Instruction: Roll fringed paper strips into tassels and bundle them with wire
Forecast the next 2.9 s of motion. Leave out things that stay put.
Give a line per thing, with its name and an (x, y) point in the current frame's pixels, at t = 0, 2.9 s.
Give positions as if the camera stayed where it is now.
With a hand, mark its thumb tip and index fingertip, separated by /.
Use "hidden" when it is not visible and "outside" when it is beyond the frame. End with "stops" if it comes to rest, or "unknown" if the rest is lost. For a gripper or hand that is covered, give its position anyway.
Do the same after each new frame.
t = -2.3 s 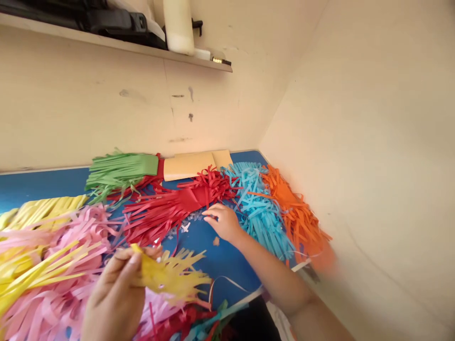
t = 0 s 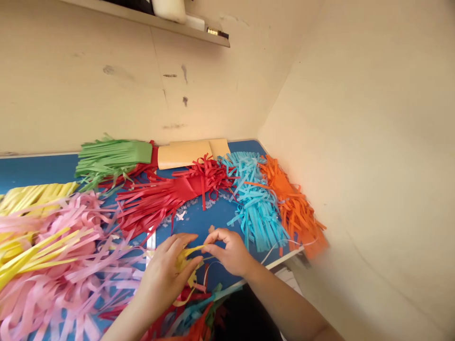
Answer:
yellow paper tassel: (186, 263) (196, 274)
thin white string: (269, 254) (266, 221)
right hand: (202, 245)/(202, 248) (237, 229)/(235, 235)

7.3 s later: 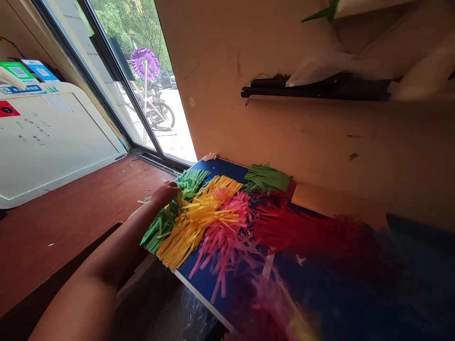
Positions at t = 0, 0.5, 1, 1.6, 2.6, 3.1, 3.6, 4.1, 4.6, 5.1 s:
light green fringed paper strip: hidden (172, 190) (209, 123) (369, 299) (331, 298) (321, 284) (317, 284) (323, 283) (320, 279) (319, 279)

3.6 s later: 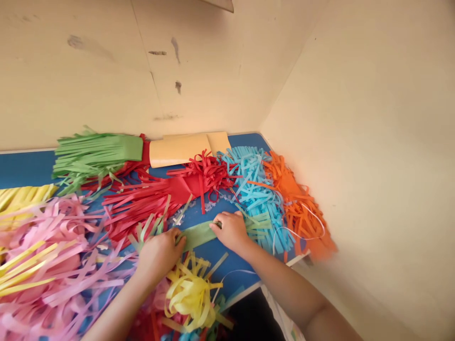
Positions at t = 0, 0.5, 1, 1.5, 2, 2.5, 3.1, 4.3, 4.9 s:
left hand: (182, 235)/(178, 237) (189, 247)/(194, 244) (185, 242)/(186, 237) (186, 233)/(180, 239) (184, 232)/(183, 231) (189, 234)/(189, 237) (185, 236)/(182, 237) (182, 244)/(191, 238) (187, 235)/(186, 237)
right hand: (212, 223)/(216, 225) (211, 243)/(205, 233) (209, 239)/(209, 227) (210, 221)/(216, 224) (211, 221)/(214, 217) (203, 230)/(205, 227) (213, 222)/(217, 222) (208, 228)/(208, 229) (213, 224)/(215, 225)

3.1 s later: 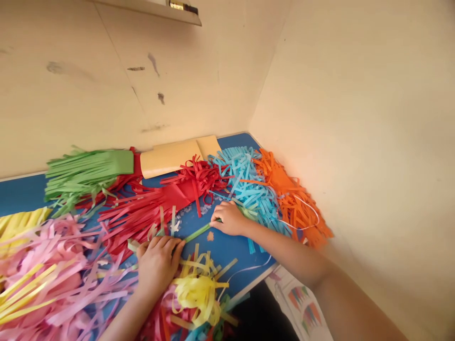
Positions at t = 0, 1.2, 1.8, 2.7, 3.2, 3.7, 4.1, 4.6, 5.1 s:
light green fringed paper strip: (197, 233) (197, 234) (199, 235) (210, 293) (207, 312) (120, 288) (171, 267) (181, 273) (183, 282)
left hand: (183, 242)/(180, 244) (180, 251)/(189, 243) (185, 241)/(184, 243) (178, 279)/(193, 267) (194, 300)/(199, 285) (158, 266)/(156, 258) (188, 241)/(189, 243) (197, 262)/(196, 258) (197, 268)/(202, 267)
right hand: (210, 225)/(213, 225) (205, 232)/(206, 232) (210, 227)/(212, 228) (194, 276)/(195, 265) (191, 298)/(199, 284) (208, 208)/(205, 208) (207, 222)/(206, 221) (204, 257)/(204, 249) (205, 262)/(199, 262)

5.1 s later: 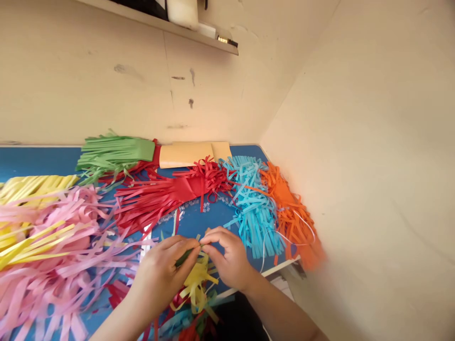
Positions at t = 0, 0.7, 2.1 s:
light green fringed paper strip: (183, 257) (187, 261) (196, 264)
left hand: (197, 247)/(200, 250) (205, 258)/(202, 254) (201, 258)/(210, 259)
right hand: (204, 246)/(199, 244) (204, 254)/(204, 253) (211, 253)/(209, 255)

